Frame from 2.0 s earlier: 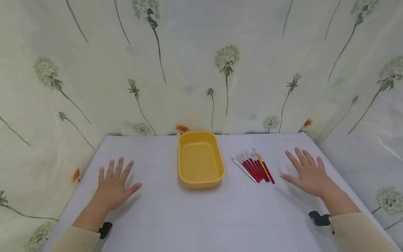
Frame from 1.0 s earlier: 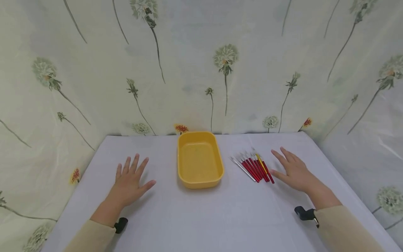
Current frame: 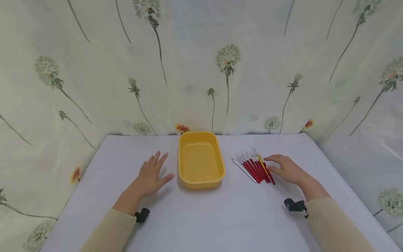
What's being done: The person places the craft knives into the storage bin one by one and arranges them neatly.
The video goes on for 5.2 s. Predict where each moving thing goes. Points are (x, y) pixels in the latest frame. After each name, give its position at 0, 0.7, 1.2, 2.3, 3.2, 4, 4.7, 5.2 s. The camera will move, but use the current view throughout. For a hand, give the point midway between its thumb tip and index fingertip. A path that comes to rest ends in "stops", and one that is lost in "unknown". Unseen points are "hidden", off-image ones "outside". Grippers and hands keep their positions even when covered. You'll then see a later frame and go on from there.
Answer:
red craft knife: (269, 172) (269, 172) (270, 172) (271, 170) (271, 165) (257, 150) (222, 150) (201, 154)
left hand: (180, 163) (190, 160) (193, 162) stops
right hand: (270, 163) (269, 164) (268, 164) (271, 164) (272, 157) (258, 146) (225, 144) (207, 149)

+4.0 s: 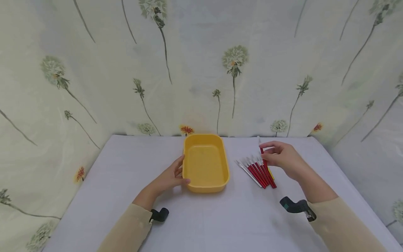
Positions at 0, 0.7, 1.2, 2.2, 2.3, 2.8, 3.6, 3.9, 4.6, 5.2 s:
red craft knife: (263, 155) (227, 153) (206, 157) (194, 169) (193, 169) (192, 168) stops
right hand: (265, 150) (231, 147) (211, 152) (199, 161) (199, 161) (200, 160) (202, 156) (208, 156) (244, 155) (270, 159)

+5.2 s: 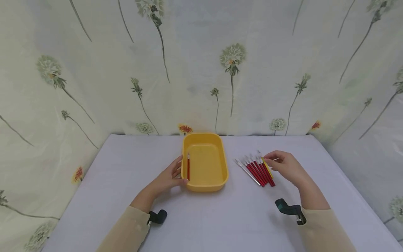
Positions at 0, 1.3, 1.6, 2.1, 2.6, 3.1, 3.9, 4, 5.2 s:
yellow craft knife: (266, 165) (266, 164) (266, 164) (267, 165) (270, 164) (273, 161) (248, 153) (241, 152) (206, 153)
right hand: (269, 158) (270, 162) (270, 164) (271, 163) (275, 162) (277, 157) (253, 148) (246, 148) (211, 151)

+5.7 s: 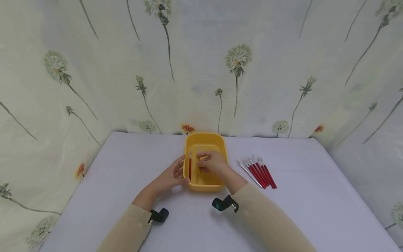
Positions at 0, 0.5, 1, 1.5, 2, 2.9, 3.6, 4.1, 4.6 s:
yellow craft knife: (199, 160) (196, 165) stops
right hand: (204, 158) (202, 161) (202, 161) (202, 161) (205, 158) (230, 155) (261, 161) (270, 167) (272, 169)

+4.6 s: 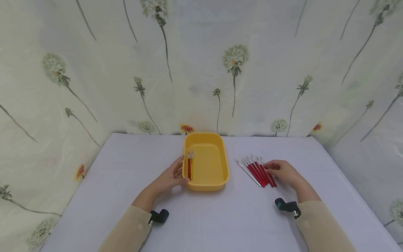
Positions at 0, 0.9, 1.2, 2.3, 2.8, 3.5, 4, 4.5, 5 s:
red craft knife: (269, 174) (271, 172) (272, 168) (235, 153) (214, 152) (198, 160) (197, 164) stops
right hand: (270, 167) (273, 167) (274, 162) (240, 146) (220, 148) (204, 155) (203, 159) stops

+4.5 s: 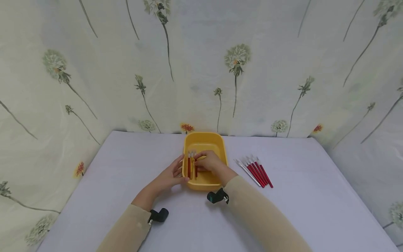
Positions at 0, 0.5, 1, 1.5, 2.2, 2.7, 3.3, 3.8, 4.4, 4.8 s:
right hand: (202, 159) (203, 159) (208, 152) (230, 147) (258, 157) (267, 164) (268, 168) (268, 168) (272, 165) (272, 162)

